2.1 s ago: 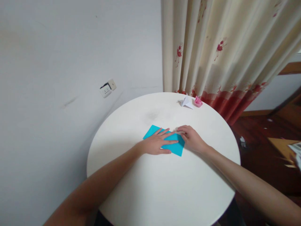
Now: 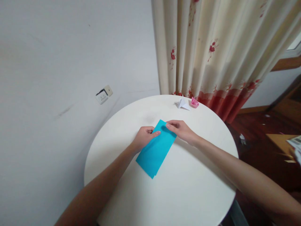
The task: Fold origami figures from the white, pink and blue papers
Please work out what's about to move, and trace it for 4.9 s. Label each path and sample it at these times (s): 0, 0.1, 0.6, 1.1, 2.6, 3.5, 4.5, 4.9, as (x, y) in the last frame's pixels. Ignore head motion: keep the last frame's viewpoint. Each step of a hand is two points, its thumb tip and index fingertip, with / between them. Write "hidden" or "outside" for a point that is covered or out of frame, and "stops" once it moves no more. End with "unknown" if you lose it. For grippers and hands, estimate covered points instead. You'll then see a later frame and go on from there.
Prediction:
blue origami paper: (157, 148) (159, 142) (159, 148) (162, 147) (167, 165) (164, 152) (163, 149) (163, 149)
left hand: (162, 132)/(159, 136) (159, 128)/(157, 130) (162, 133)/(157, 134) (163, 134)/(157, 135) (162, 138)/(161, 138) (164, 133)/(161, 129) (153, 125)/(153, 128) (151, 123)/(152, 130)
right hand: (166, 127)/(165, 129) (167, 128)/(166, 130) (165, 134)/(166, 139) (168, 131)/(167, 138) (161, 141)/(172, 146) (167, 131)/(174, 140) (169, 129)/(176, 139) (169, 129)/(176, 139)

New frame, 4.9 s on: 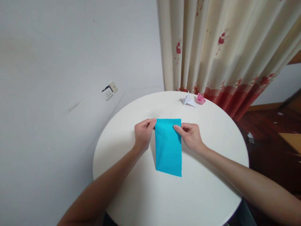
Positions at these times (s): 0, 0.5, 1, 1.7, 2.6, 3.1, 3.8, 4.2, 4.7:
blue origami paper: (168, 146) (170, 148) (170, 145) (171, 146) (175, 167) (161, 137) (161, 126) (164, 127) (169, 137)
left hand: (156, 120)/(157, 127) (156, 119)/(154, 129) (170, 130)/(168, 134) (171, 131)/(168, 133) (168, 137)/(167, 138) (150, 118)/(149, 119) (143, 113)/(143, 114) (147, 115)/(146, 117) (163, 131)/(166, 123)
right hand: (175, 126)/(182, 136) (174, 126)/(184, 135) (175, 125)/(183, 134) (176, 125)/(183, 134) (165, 141)/(176, 147) (170, 136)/(179, 141) (180, 120)/(182, 127) (182, 117)/(186, 126) (181, 125)/(186, 131)

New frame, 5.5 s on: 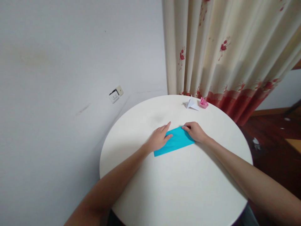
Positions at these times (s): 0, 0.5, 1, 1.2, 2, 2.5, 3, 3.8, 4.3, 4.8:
blue origami paper: (173, 140) (168, 135) (173, 139) (173, 139) (172, 142) (171, 142) (171, 142) (170, 144) stops
left hand: (172, 135)/(171, 124) (166, 127)/(166, 131) (172, 129)/(172, 122) (173, 130)/(169, 120) (164, 135)/(169, 127) (175, 142)/(175, 130) (168, 134)/(167, 125) (162, 132)/(162, 122) (170, 137)/(170, 128) (170, 136)/(170, 128)
right hand: (182, 127)/(184, 132) (179, 126)/(179, 122) (168, 134)/(173, 120) (169, 138)/(177, 120) (182, 131)/(181, 124) (177, 134)/(170, 124) (171, 134)/(171, 125) (172, 134)/(172, 125) (172, 136)/(168, 127) (171, 135)/(169, 127)

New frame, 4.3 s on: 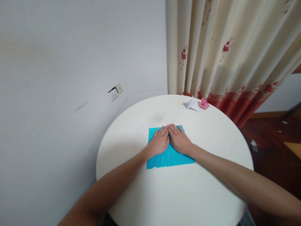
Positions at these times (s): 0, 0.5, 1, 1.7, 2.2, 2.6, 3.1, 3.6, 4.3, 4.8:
blue origami paper: (169, 146) (169, 146) (169, 146) (168, 146) (169, 146) (171, 146) (171, 147) (173, 150) (173, 150) (173, 147)
left hand: (169, 137)/(170, 129) (170, 137)/(169, 128) (169, 136)/(168, 127) (168, 134)/(165, 126) (166, 133)/(165, 125) (171, 138)/(172, 131) (172, 140)/(175, 132) (175, 143)/(180, 138) (175, 144)/(179, 139) (173, 140)/(174, 131)
right hand: (171, 137)/(168, 127) (170, 136)/(169, 127) (170, 136)/(169, 127) (170, 136)/(170, 127) (174, 132)/(175, 124) (181, 123)/(182, 123) (182, 128)/(183, 122) (180, 136)/(182, 129) (178, 134)/(176, 132) (181, 131)/(179, 122)

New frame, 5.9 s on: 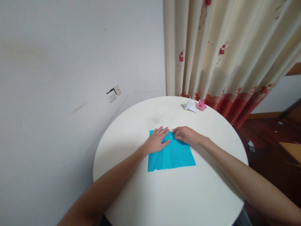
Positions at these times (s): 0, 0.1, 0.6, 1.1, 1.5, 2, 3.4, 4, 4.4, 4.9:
right hand: (175, 139)/(173, 136) (174, 139)/(172, 131) (182, 141)/(179, 125) (177, 133)/(175, 123) (182, 142)/(180, 124) (184, 128)/(180, 120) (171, 139)/(176, 129) (174, 131)/(174, 124) (184, 135)/(183, 125) (173, 134)/(172, 126)

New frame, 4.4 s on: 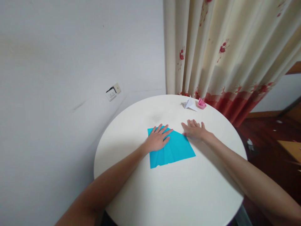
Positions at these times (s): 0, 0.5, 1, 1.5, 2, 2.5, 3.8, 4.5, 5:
left hand: (170, 138)/(173, 130) (170, 138)/(172, 131) (164, 132)/(162, 124) (167, 137)/(168, 128) (169, 136)/(169, 127) (169, 137)/(170, 129) (153, 132)/(148, 127) (152, 127)/(153, 126) (163, 137)/(165, 129)
right hand: (184, 134)/(183, 124) (174, 133)/(172, 125) (169, 138)/(168, 129) (168, 137)/(167, 127) (173, 137)/(177, 126) (170, 134)/(169, 124) unknown

